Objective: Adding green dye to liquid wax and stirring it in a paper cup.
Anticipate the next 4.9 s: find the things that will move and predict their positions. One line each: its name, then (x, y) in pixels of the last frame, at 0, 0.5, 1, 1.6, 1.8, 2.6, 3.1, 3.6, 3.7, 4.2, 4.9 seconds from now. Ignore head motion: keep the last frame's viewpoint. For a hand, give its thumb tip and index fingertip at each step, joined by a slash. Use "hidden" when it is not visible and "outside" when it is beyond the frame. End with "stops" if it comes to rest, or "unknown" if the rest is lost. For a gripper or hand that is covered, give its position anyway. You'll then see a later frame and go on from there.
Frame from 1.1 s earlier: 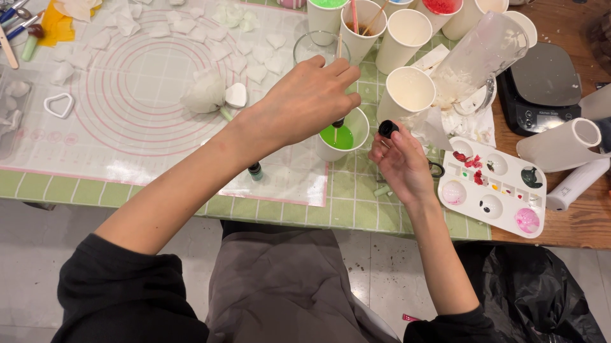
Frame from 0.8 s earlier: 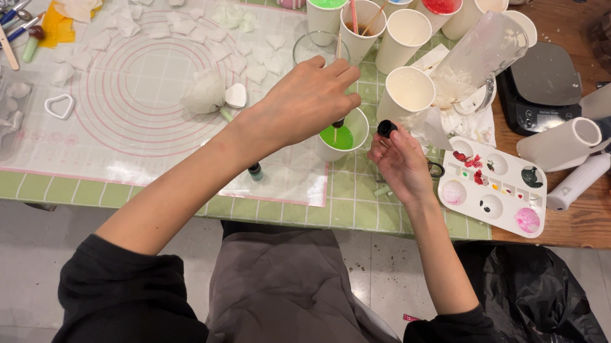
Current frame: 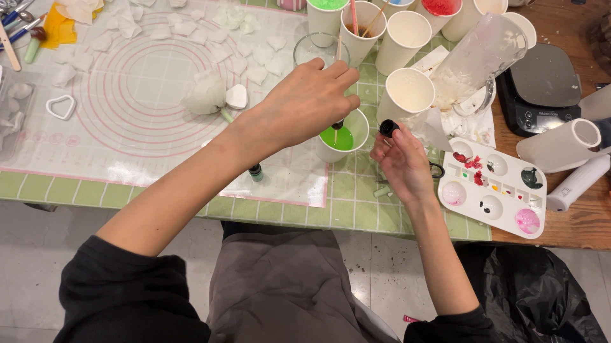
small dark bottle with white label: (337, 123) (337, 123) (335, 124) (332, 124) (328, 122) (323, 106) (322, 97) (302, 98) (296, 95) (269, 75) (279, 94)
black bottle cap: (388, 129) (383, 125) (371, 124) (368, 124) (376, 122) (363, 109) (352, 95) (304, 61) (293, 59) (257, 38) (279, 69)
left hand: (335, 109)/(337, 106) (336, 108)/(336, 106) (330, 111)/(330, 110) (316, 112)/(328, 108) (305, 112)/(326, 106) (321, 118)/(318, 102) (321, 103)/(324, 105) (288, 103)/(323, 105) (287, 112)/(319, 100) (283, 104)/(279, 75) (278, 107)/(286, 104)
right hand: (399, 133)/(386, 127) (387, 135)/(386, 118) (370, 137)/(375, 120) (368, 138)/(373, 118) (376, 136)/(380, 118) (363, 124)/(366, 99) (355, 109)/(354, 78) (325, 70)/(289, 45) (315, 65)/(276, 44) (277, 50)/(243, 28) (283, 91)/(282, 58)

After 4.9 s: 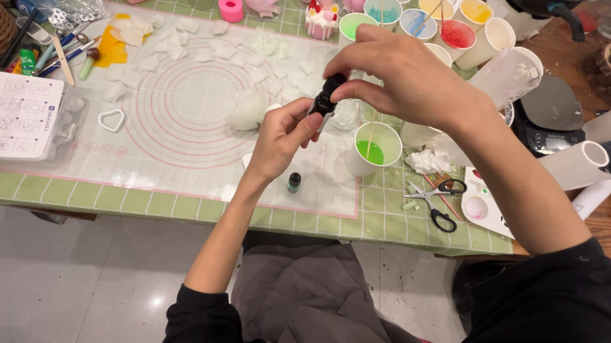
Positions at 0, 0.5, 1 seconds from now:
small dark bottle with white label: (322, 107) (325, 105) (301, 118)
black bottle cap: (334, 84) (337, 84) (318, 111)
left hand: (321, 117)/(325, 116) (325, 115)/(331, 116) (314, 129)/(306, 116)
right hand: (336, 102)/(337, 75) (378, 62)/(348, 38) (311, 104)/(332, 101)

